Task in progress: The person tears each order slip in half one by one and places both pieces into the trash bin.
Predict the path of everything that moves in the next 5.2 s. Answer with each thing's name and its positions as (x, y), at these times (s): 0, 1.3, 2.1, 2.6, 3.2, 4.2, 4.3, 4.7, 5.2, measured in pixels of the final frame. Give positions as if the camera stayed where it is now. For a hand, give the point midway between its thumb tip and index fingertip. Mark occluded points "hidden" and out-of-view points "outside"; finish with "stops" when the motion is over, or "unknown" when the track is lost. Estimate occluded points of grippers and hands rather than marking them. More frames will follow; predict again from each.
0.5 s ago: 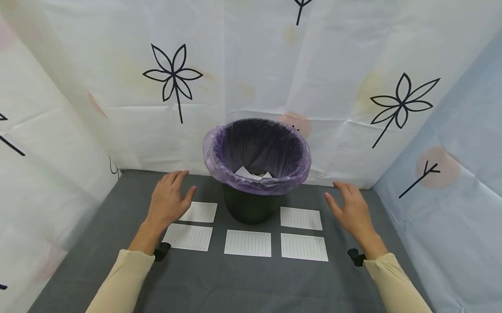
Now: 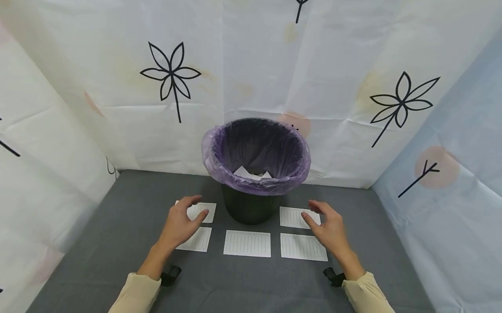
white lined order slip: (247, 243) (247, 243) (248, 247) (252, 238) (255, 236) (254, 240) (254, 240) (247, 232) (233, 224)
left hand: (202, 206) (231, 239) (236, 237) (246, 232) (253, 229) (254, 226) (252, 225) (245, 217) (235, 207)
right hand: (305, 209) (261, 240) (261, 239) (261, 233) (257, 229) (258, 228) (258, 228) (265, 222) (281, 215)

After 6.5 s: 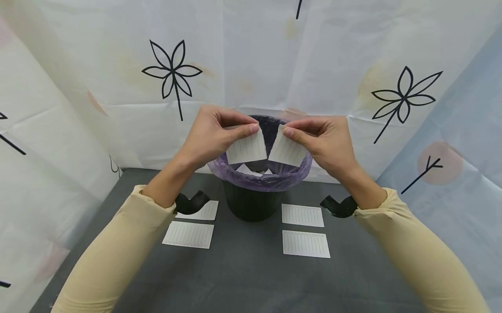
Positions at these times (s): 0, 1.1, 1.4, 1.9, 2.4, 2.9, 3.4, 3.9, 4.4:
white lined order slip: (249, 146) (250, 125) (250, 128) hidden hidden hidden hidden hidden hidden
left hand: (256, 128) (258, 107) (258, 111) (256, 115) (252, 126) (251, 144) (249, 172) (244, 200) (243, 219)
right hand: (285, 130) (274, 111) (272, 113) (270, 116) (275, 122) (283, 143) (284, 177) (279, 203) (272, 223)

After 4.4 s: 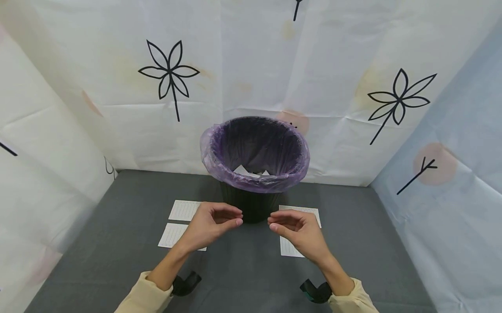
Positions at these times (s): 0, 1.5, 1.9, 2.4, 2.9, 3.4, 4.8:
white lined order slip: (177, 236) (177, 236) (177, 236) (177, 236) (185, 234) (186, 236) (203, 239)
left hand: (241, 220) (172, 220) (171, 230) (170, 233) (171, 232) (173, 236) (196, 226)
right hand: (270, 224) (229, 238) (219, 239) (206, 237) (202, 234) (201, 234) (209, 235)

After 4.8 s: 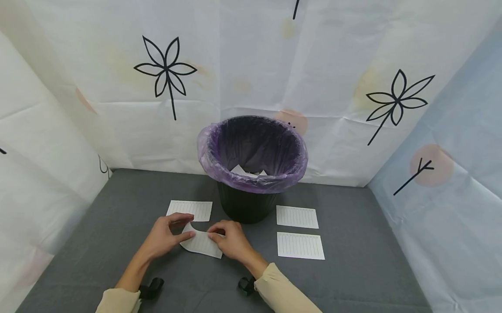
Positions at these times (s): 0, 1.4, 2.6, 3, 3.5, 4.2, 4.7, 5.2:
white lined order slip: (201, 243) (227, 240) (248, 242) (251, 244) (250, 245) (250, 242) stops
left hand: (192, 226) (224, 233) (245, 233) (249, 235) (250, 234) (250, 230) (246, 228) (241, 227)
right hand: (205, 236) (229, 231) (248, 233) (250, 234) (251, 235) (251, 232) (253, 229) (256, 229)

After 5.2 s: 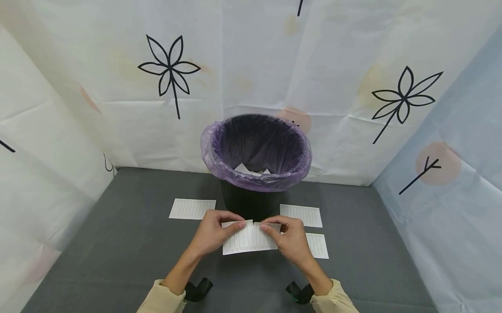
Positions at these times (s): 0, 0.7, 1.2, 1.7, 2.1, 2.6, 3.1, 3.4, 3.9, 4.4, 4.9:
white lined order slip: (252, 237) (250, 233) (244, 226) (231, 223) (230, 222) (231, 206) (237, 188) (238, 172) (242, 150) (250, 129) (252, 120)
left hand: (244, 225) (242, 221) (237, 216) (230, 211) (232, 210) (235, 195) (243, 175) (246, 160) (250, 135) (260, 115) (260, 105)
right hand: (259, 227) (261, 226) (268, 222) (277, 220) (282, 213) (285, 198) (284, 179) (284, 167) (280, 144) (278, 120) (275, 110)

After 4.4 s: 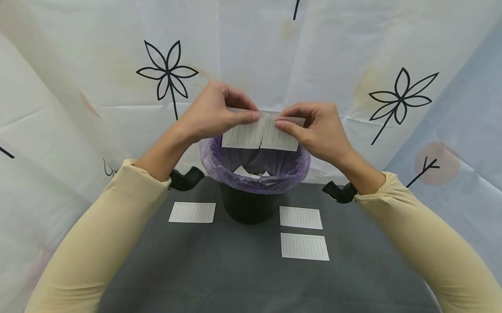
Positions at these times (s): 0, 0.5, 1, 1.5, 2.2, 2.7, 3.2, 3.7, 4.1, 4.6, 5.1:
left hand: (258, 118) (258, 107) (256, 115) (255, 117) (251, 140) (252, 171) (247, 199) (246, 219) (253, 231) (268, 237) (285, 239)
right hand: (275, 123) (272, 112) (266, 118) (267, 121) (276, 143) (278, 178) (274, 204) (271, 220) (275, 227) (290, 233) (310, 235)

